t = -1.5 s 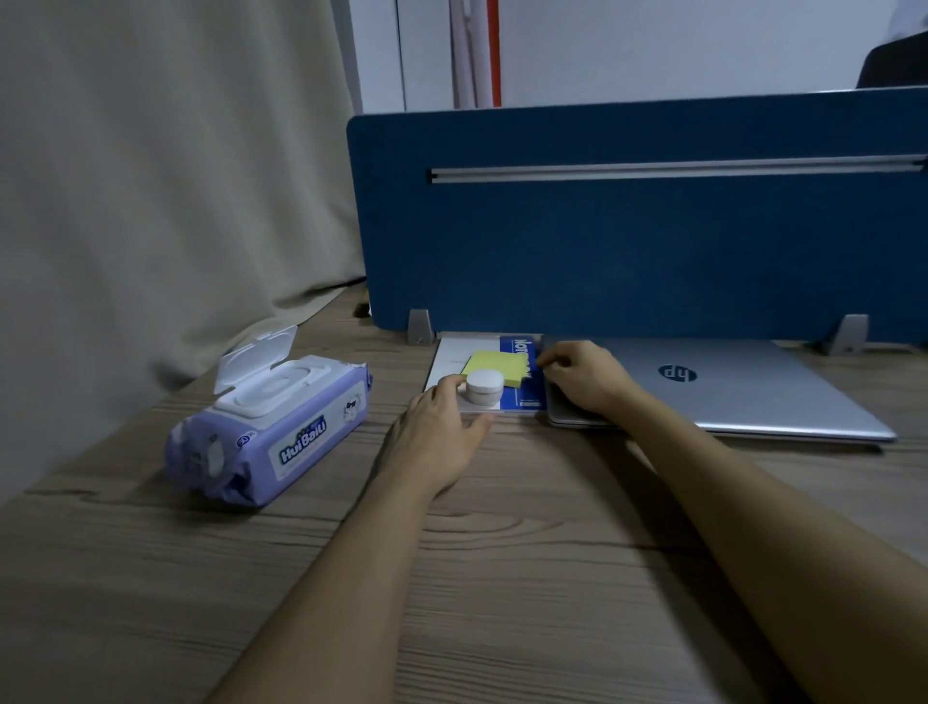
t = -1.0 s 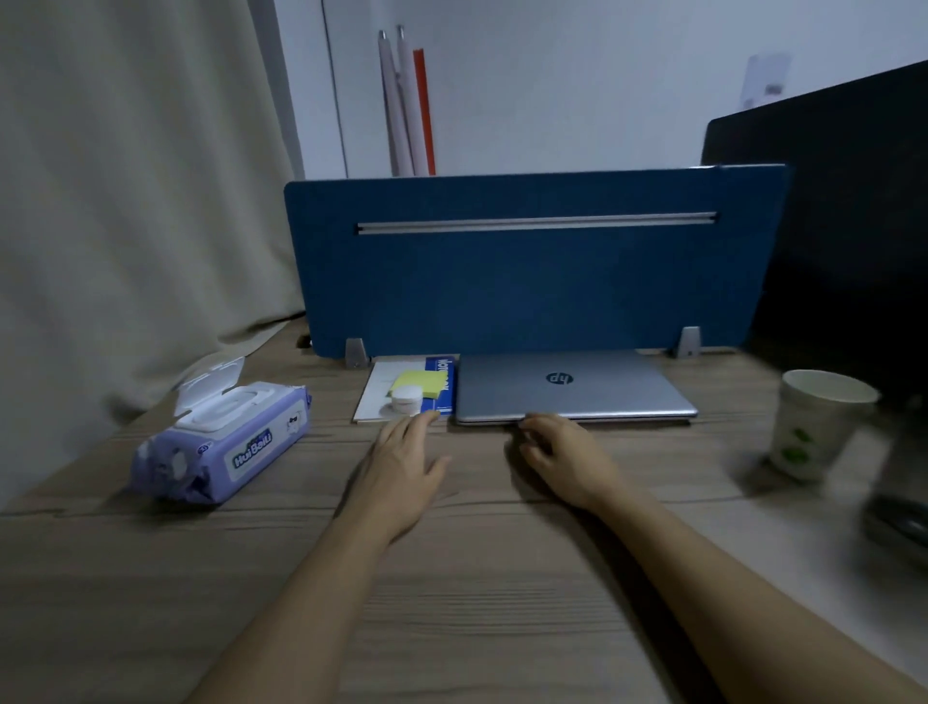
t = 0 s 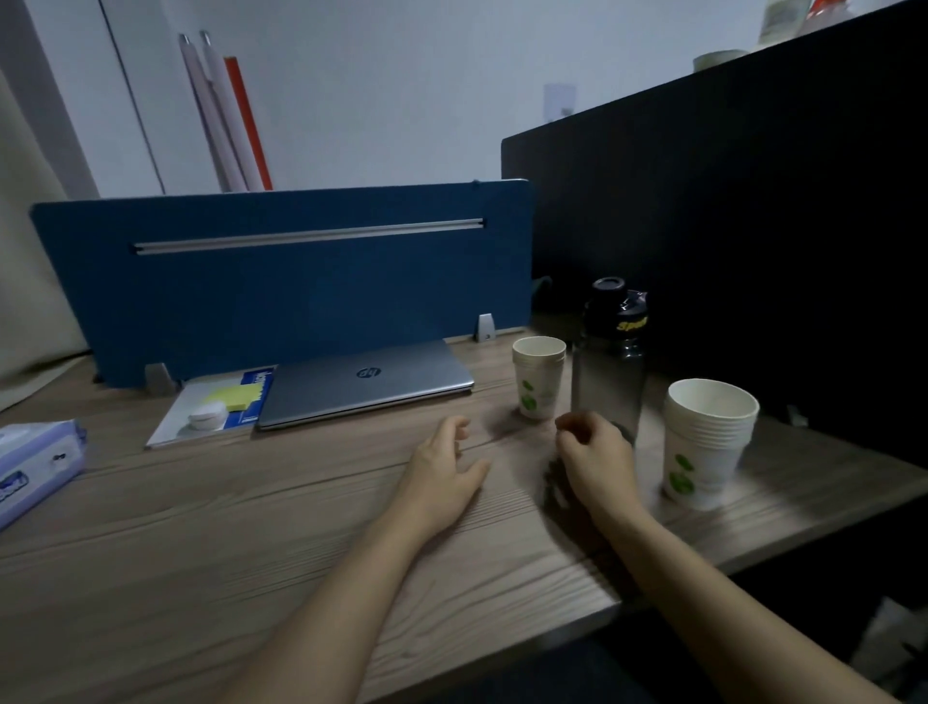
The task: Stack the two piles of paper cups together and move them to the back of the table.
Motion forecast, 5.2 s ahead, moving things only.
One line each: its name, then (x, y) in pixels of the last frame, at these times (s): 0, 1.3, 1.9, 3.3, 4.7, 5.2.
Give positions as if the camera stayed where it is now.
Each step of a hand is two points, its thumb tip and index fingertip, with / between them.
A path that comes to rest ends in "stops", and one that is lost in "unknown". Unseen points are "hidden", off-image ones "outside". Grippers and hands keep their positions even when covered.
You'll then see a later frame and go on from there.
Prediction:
stack of white paper cups: (538, 377) (462, 430) (421, 456) (392, 464) (474, 339) (460, 327)
stack of white paper cups: (705, 443) (705, 443) (692, 427) (393, 410) (475, 312) (460, 302)
left hand: (487, 459)/(469, 421) (483, 469)/(449, 416) (441, 497)/(405, 439) (390, 490)/(380, 434) (350, 406)/(345, 382) (352, 406)/(347, 382)
right hand: (563, 433)/(555, 423) (594, 441)/(582, 433) (643, 443)/(714, 413) (384, 473)/(400, 414) (467, 359)/(491, 349) (458, 347)/(472, 350)

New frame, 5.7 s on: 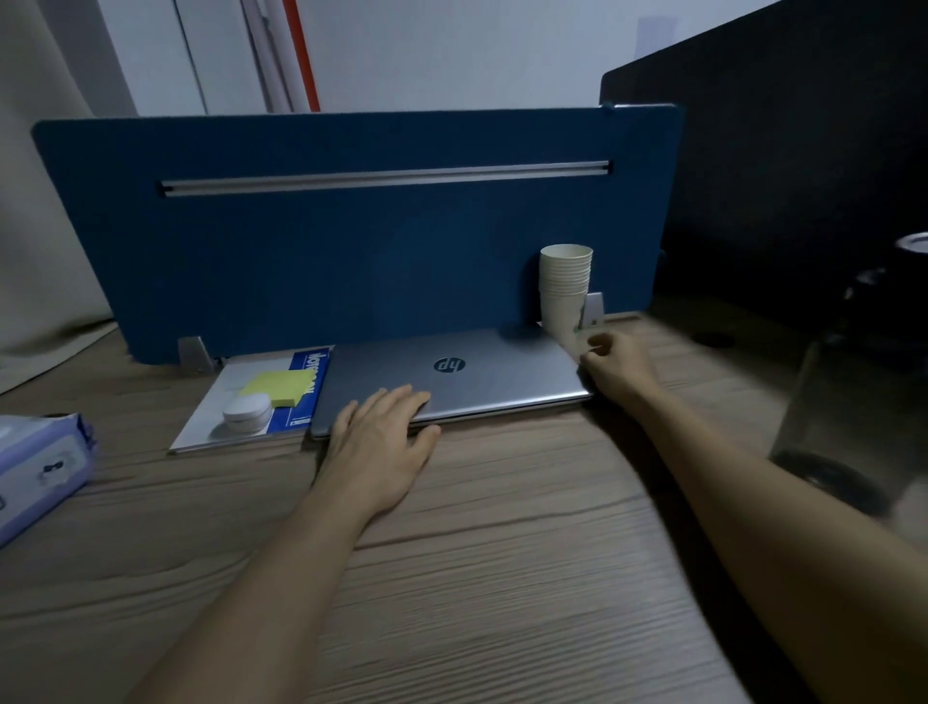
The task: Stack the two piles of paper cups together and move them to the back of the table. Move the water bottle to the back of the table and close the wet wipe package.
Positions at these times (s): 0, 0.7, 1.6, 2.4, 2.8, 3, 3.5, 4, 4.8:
dark translucent water bottle: (863, 385) (863, 385) (781, 363) (639, 295) (618, 283) (616, 278) (608, 284) stops
left hand: (433, 419)/(424, 384) (463, 506)/(458, 446) (471, 487)/(462, 425) (464, 435)/(455, 393) (465, 435)/(458, 391) (466, 437)/(458, 391) (464, 436)/(457, 393) (329, 458)/(331, 404) outside
right hand: (586, 358)/(588, 344) (782, 457)/(781, 454) (730, 419)/(803, 370) (606, 352)/(654, 322) (588, 334)/(636, 311) (587, 333)/(630, 310) (594, 335)/(608, 336) (517, 406)/(547, 380) (153, 531)/(199, 466)

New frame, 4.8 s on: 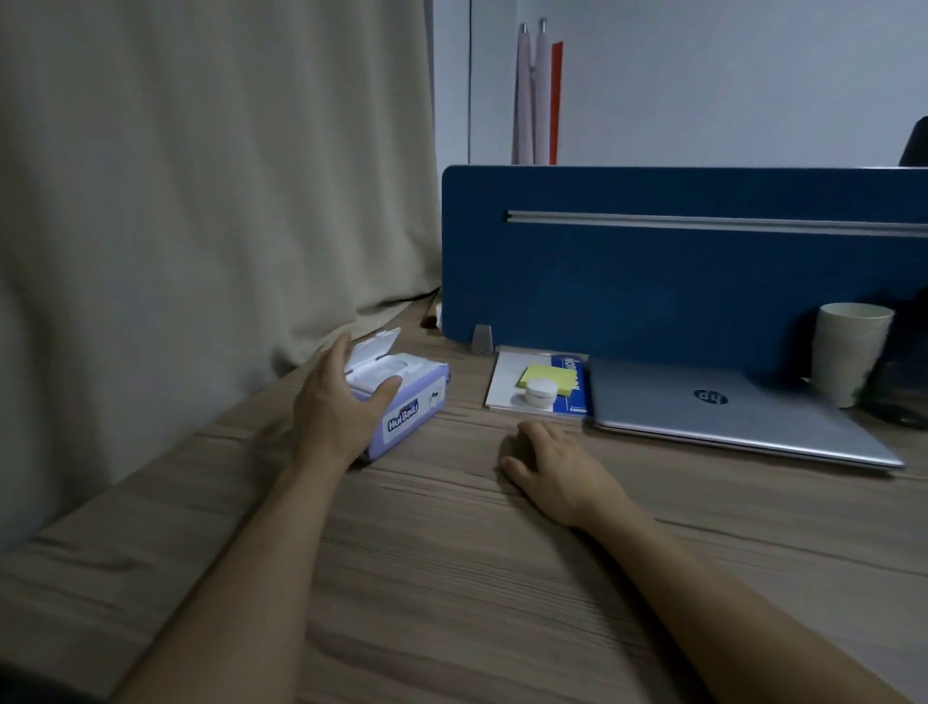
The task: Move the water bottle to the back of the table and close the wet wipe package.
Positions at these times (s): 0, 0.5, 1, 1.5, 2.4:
purple wet wipe package: (393, 401) (395, 399) (395, 398) (440, 382) (473, 355)
left hand: (395, 380)/(352, 338) (413, 406)/(400, 370) (393, 435)/(352, 367) (463, 417)/(431, 355) (495, 383)/(471, 338)
right hand: (500, 456)/(517, 421) (505, 455)/(522, 420) (580, 431)/(586, 413) (647, 417)/(646, 407) (649, 411)/(648, 403)

